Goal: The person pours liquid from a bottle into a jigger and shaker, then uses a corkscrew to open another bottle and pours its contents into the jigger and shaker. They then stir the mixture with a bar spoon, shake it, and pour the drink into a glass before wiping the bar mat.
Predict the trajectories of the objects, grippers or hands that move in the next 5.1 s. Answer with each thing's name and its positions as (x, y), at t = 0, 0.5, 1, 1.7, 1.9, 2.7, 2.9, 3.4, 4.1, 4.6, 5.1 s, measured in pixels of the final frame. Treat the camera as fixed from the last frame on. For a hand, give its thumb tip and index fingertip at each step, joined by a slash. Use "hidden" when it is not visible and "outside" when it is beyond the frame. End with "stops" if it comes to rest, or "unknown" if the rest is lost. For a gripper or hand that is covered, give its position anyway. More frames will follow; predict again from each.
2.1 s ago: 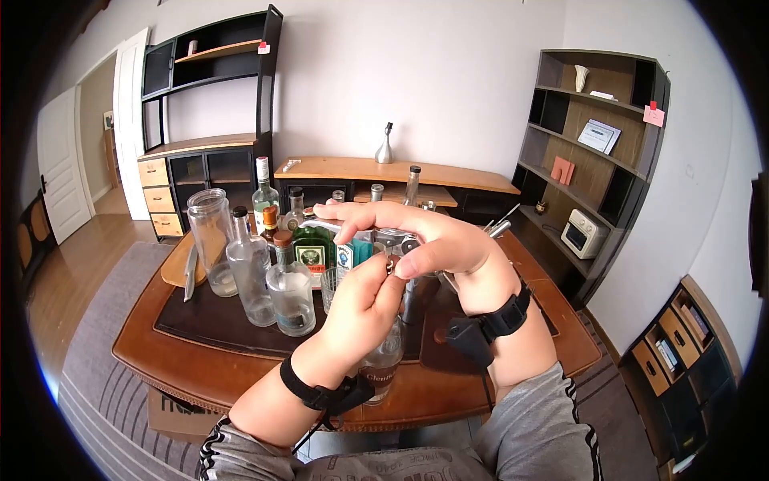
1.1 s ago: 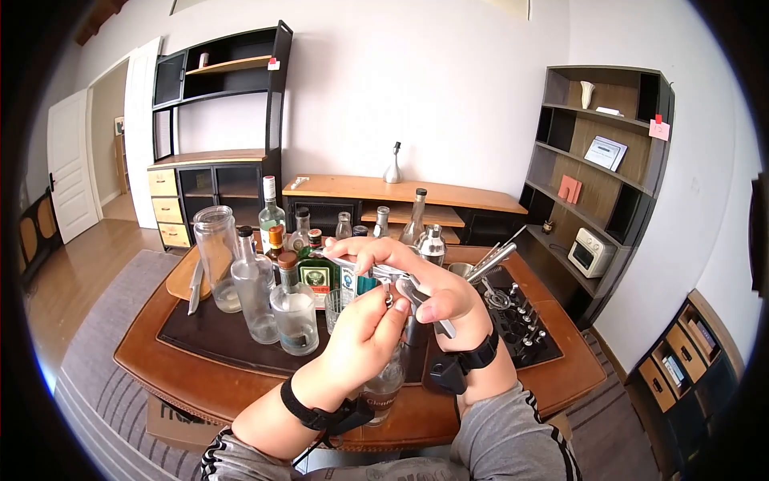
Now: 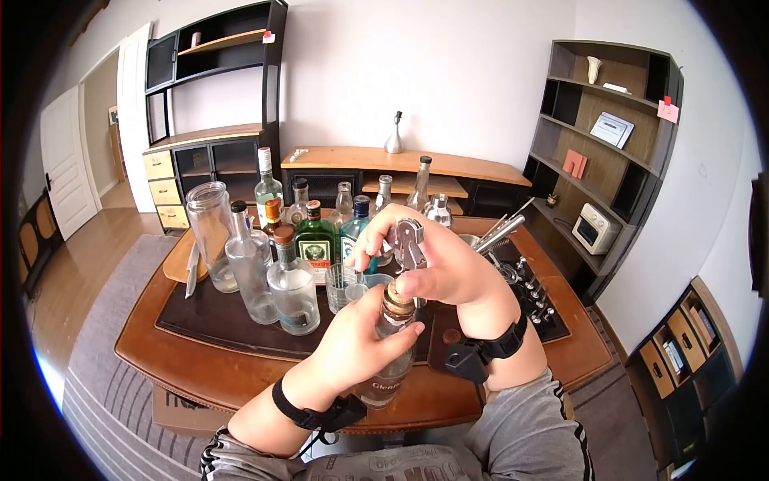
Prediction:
metal corkscrew: (407, 240) (390, 231) (391, 241) (403, 267) (389, 294) (376, 256) (384, 246) (404, 242) (384, 244) (411, 280) (379, 316)
left hand: (419, 331)/(397, 310) (418, 329)/(403, 301) (420, 327)/(404, 300) (415, 326)/(400, 297) (415, 325)/(402, 294) (416, 326)/(402, 296) (413, 326)/(400, 296) (411, 330)/(398, 301) (410, 329)/(394, 303) (405, 333)/(397, 309) (410, 329)/(397, 292)
right hand: (402, 295)/(373, 252) (366, 235)/(402, 232) (383, 234)/(396, 227) (360, 224)/(377, 260) (336, 214)/(392, 245) (393, 243)/(400, 229) (385, 247)/(390, 229) (386, 261)/(378, 255) (361, 251)/(389, 245) (407, 194)/(410, 267) (350, 198)/(374, 246)

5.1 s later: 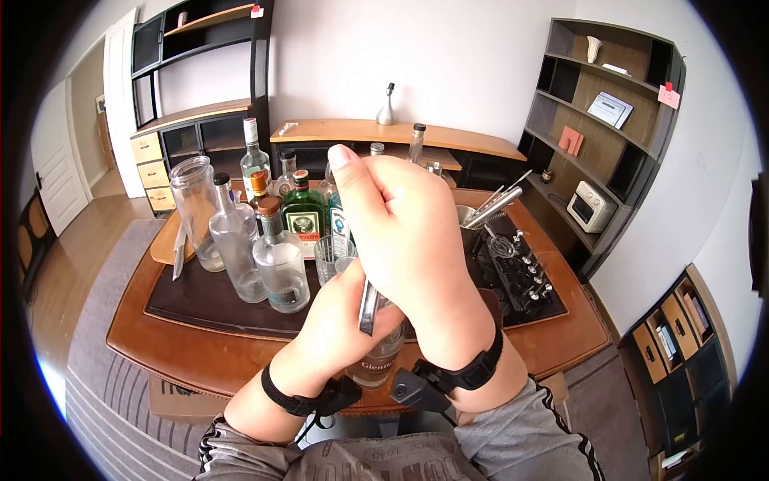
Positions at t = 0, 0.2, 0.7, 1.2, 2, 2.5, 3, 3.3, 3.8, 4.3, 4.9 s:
metal corkscrew: (370, 292) (381, 267) (359, 247) (355, 234) (390, 233) (368, 213) (382, 245) (370, 272) (375, 228) (365, 245) (385, 235)
left hand: (406, 306)/(390, 265) (406, 305)/(390, 272) (406, 307)/(390, 269) (402, 307)/(388, 272) (404, 311)/(391, 281) (402, 312)/(386, 274) (396, 311)/(389, 275) (409, 312)/(385, 281) (403, 320)/(385, 279) (400, 322)/(382, 297) (396, 316)/(350, 247)
right hand: (336, 155)/(364, 211) (336, 181)/(366, 221) (366, 229)/(372, 219) (366, 232)/(375, 212) (369, 247)/(383, 236) (353, 234)/(372, 227) (370, 189)/(366, 245) (350, 191)/(392, 237) (368, 238)/(378, 220) (379, 226)/(403, 230) (393, 223)/(370, 244)

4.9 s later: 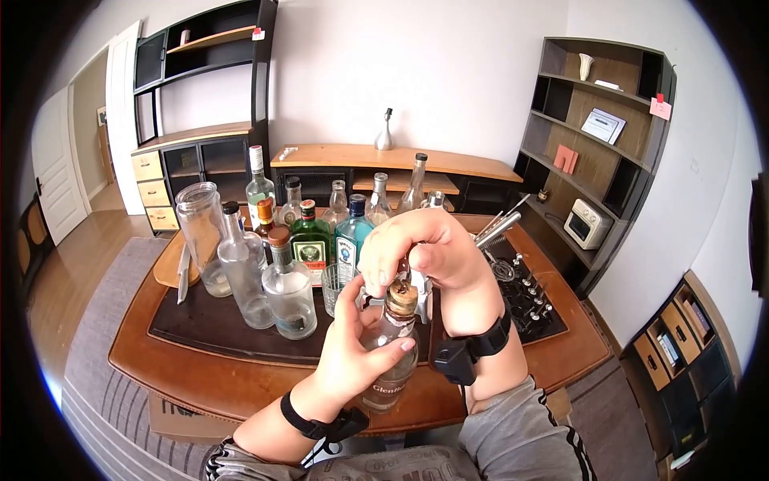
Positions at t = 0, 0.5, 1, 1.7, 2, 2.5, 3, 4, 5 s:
clear Glenfiddich bottle: (388, 366) (390, 370) (392, 369) (397, 364) (400, 369) (401, 363) (408, 365) (418, 353) (445, 368)
metal corkscrew: (405, 272) (385, 303) (394, 283) (406, 257) (431, 261) (429, 262) (453, 267) (464, 262) (483, 305)
left hand: (408, 342)/(362, 277) (412, 340)/(350, 271) (411, 335)/(365, 276) (421, 338)/(400, 318) (426, 352)/(405, 324) (427, 351)/(406, 324) (438, 358)/(418, 323) (444, 354)/(430, 322) (469, 362)/(448, 337)
right hand: (414, 263)/(389, 280) (371, 239)/(408, 261) (371, 252)/(400, 253) (393, 248)/(387, 233) (404, 289)/(399, 277) (413, 295)/(402, 273) (436, 301)/(431, 294) (455, 288)/(448, 276) (461, 331)/(476, 326)

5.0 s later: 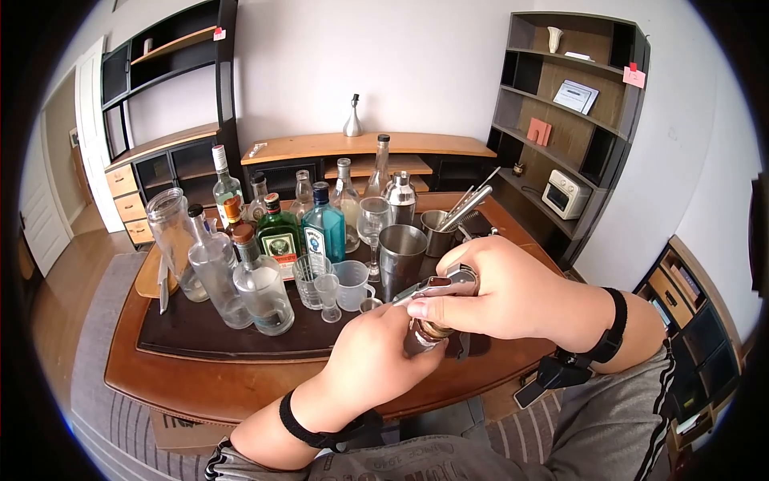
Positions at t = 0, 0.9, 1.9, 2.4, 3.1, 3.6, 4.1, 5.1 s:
clear Glenfiddich bottle: (415, 352) (400, 345) (409, 356) (404, 359) (395, 366) (378, 365) (361, 361) (363, 378)
metal corkscrew: (445, 284) (433, 249) (442, 265) (418, 252) (394, 259) (369, 254) (336, 257) (328, 287)
left hand: (440, 344)/(415, 320) (430, 327)/(411, 305) (444, 331)/(426, 309) (433, 322)/(410, 295) (426, 321)/(395, 270) (416, 323)/(409, 280) (304, 277)/(336, 273) (397, 338)/(393, 308)
right hand: (423, 313)/(441, 306) (452, 288)/(441, 251) (463, 286)/(442, 268) (408, 276)/(421, 274) (386, 275)/(402, 263) (352, 269)/(376, 260) (324, 266)/(344, 263) (334, 313)/(374, 310)

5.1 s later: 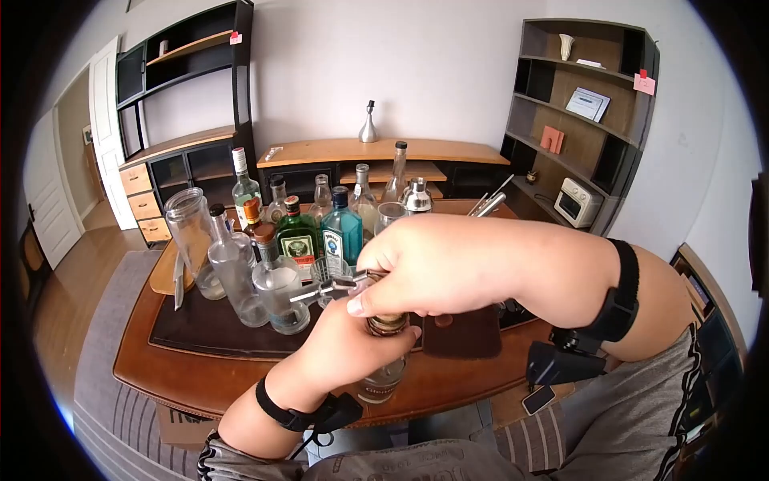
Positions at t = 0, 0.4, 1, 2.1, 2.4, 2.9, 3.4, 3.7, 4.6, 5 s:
clear Glenfiddich bottle: (383, 370) (389, 373) (391, 379) (383, 360) (388, 359) (393, 349) (394, 348) (397, 351) stops
metal corkscrew: (354, 283) (372, 298) (379, 303) (368, 258) (366, 255) (371, 237) (378, 239) (380, 242) (384, 248) (384, 250)
bottle cork: (387, 320) hidden hidden (400, 291) (400, 293) (403, 266) (408, 266) (411, 268) stops
left hand: (415, 334)/(412, 306) (425, 334)/(420, 314) (435, 341)/(431, 318) (419, 319)/(421, 291) (415, 310)/(415, 290) (416, 288)/(409, 269) (420, 287)/(412, 267) (421, 289)/(411, 268) (425, 296)/(416, 275) (426, 296)/(417, 274)
right hand: (360, 306)/(396, 305) (379, 316)/(417, 313) (393, 329)/(429, 330) (383, 277)/(405, 287) (385, 265)/(398, 252) (387, 233)/(398, 222) (395, 238)/(403, 220) (397, 241)/(407, 220) (401, 244)/(407, 223) (401, 250)/(410, 223)

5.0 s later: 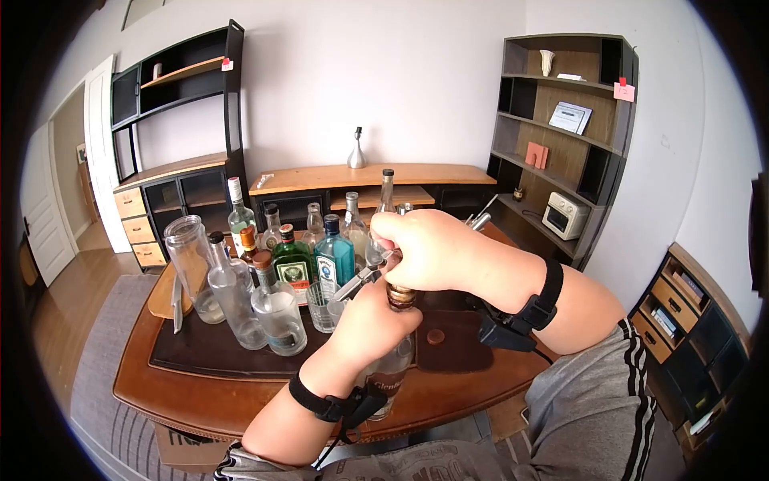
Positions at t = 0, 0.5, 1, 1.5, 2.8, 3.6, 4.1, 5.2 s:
clear Glenfiddich bottle: (392, 363) (390, 365) (387, 366) (375, 375) (388, 353) (389, 344) (386, 347) (378, 334)
metal corkscrew: (374, 272) (372, 273) (370, 271) (607, 78) (472, 269) (469, 269) (451, 283) (441, 303)
bottle cork: (401, 291) (399, 293) (396, 292) (596, 112) (460, 294) (463, 295) (450, 305) (445, 320)
left hand: (414, 313)/(405, 293) (413, 315)/(402, 292) (407, 319)/(399, 298) (394, 329)/(385, 316) (395, 315)/(389, 304) (392, 297)/(364, 267) (389, 322)/(371, 290) (375, 368)/(386, 304)
right hand: (389, 271)/(396, 247) (387, 269)/(392, 248) (391, 257)/(388, 234) (597, 90)/(599, 87) (462, 281)/(462, 279) (465, 281)/(468, 280) (444, 289)/(455, 291) (440, 310)/(447, 305)

